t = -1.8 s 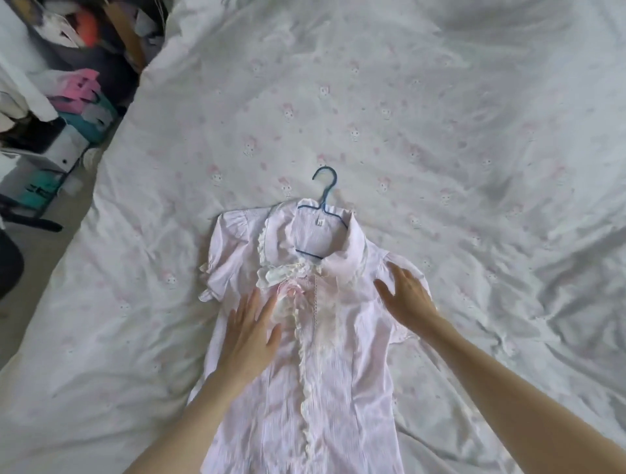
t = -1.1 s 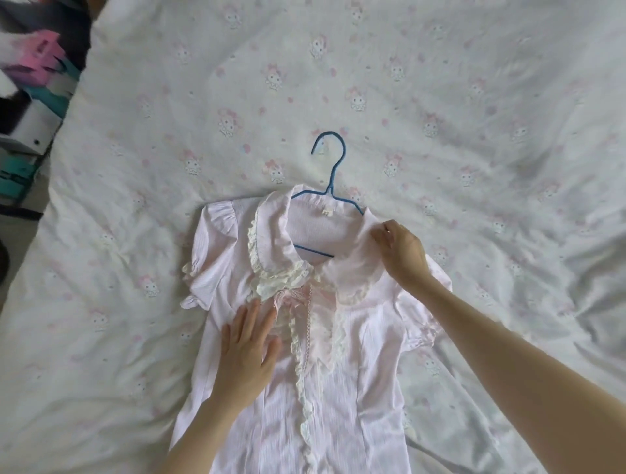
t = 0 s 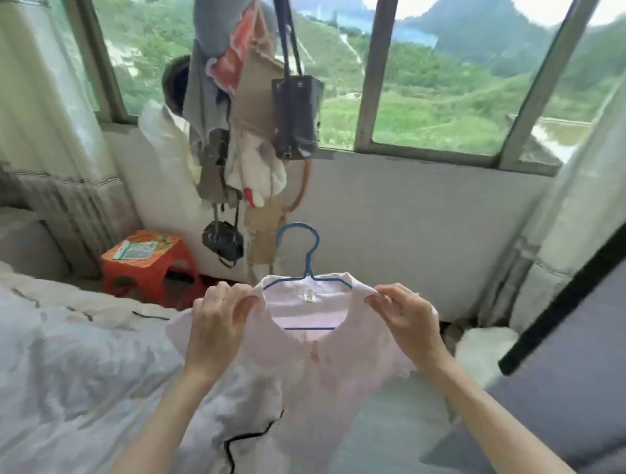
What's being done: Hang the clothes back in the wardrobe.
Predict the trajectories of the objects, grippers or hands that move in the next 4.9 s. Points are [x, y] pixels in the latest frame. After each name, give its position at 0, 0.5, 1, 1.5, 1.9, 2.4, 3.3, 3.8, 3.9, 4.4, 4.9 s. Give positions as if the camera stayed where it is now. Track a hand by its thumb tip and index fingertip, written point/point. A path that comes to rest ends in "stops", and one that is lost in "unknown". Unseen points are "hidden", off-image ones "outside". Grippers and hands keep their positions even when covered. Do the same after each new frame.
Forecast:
pale pink blouse on blue hanger: [311, 376] outside outside hidden hidden hidden hidden hidden hidden hidden hidden
left hand: [253, 291]/[251, 296] [553, 349]/[540, 354] outside unknown
right hand: [365, 298]/[370, 300] outside unknown

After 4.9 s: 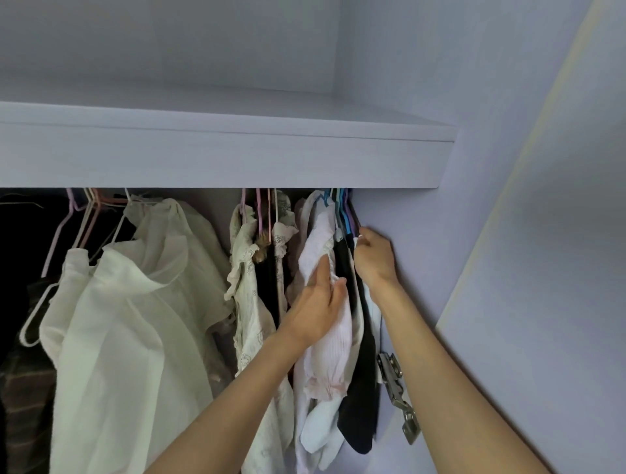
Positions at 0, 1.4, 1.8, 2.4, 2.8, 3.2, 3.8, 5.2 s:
pale pink blouse on blue hanger: [328, 337] [333, 350] [332, 353] [314, 336] stops
cream floral garments on pink hangers: [256, 327] [256, 327] [256, 327] [253, 374] [244, 365] [217, 366] [214, 369] [215, 359]
white garment on hanger: [132, 352] [132, 352] [132, 352] [132, 352] [132, 352] [132, 352] [139, 386] [117, 366]
left hand: [341, 277]/[327, 250] [361, 295]/[356, 272] [357, 293]/[344, 255] [282, 285]/[288, 262] [249, 288]/[240, 255] [220, 292]/[214, 257] [116, 304]/[117, 273] [112, 298]/[117, 264]
right hand: [361, 241]/[351, 234] [339, 229]/[327, 208] [329, 217]/[330, 195] [294, 237]/[293, 226] [252, 240]/[263, 217] [228, 245]/[232, 216] [147, 259]/[159, 230] [172, 235]/[188, 206]

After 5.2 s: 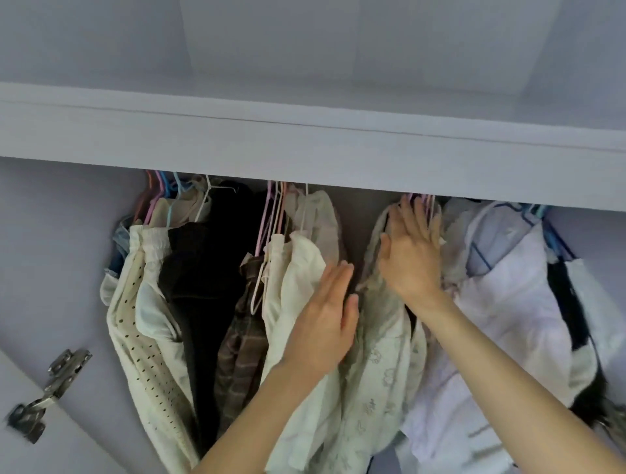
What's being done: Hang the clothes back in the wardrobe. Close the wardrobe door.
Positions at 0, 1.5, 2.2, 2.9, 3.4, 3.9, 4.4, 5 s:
white garment on hanger: [298, 342] [299, 368] [290, 464] stops
wardrobe door with long black handle: [39, 440] [39, 440] [39, 440] outside outside outside [23, 135] outside
left hand: [359, 290]/[350, 257] [341, 256]/[335, 197] unknown
right hand: [389, 235]/[397, 208] [429, 242]/[431, 203] unknown

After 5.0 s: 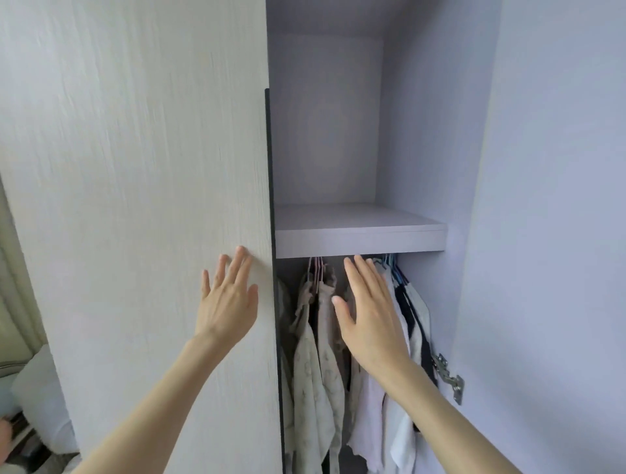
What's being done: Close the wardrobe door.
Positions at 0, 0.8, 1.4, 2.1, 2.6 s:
plain wardrobe door: [553, 254] outside outside [443, 278] [397, 221]
left hand: [252, 281]/[245, 247] outside outside [363, 369]/[324, 290] [289, 285]/[252, 238]
right hand: [334, 288]/[346, 250] outside outside [393, 298]/[398, 238] [312, 284]/[313, 229]

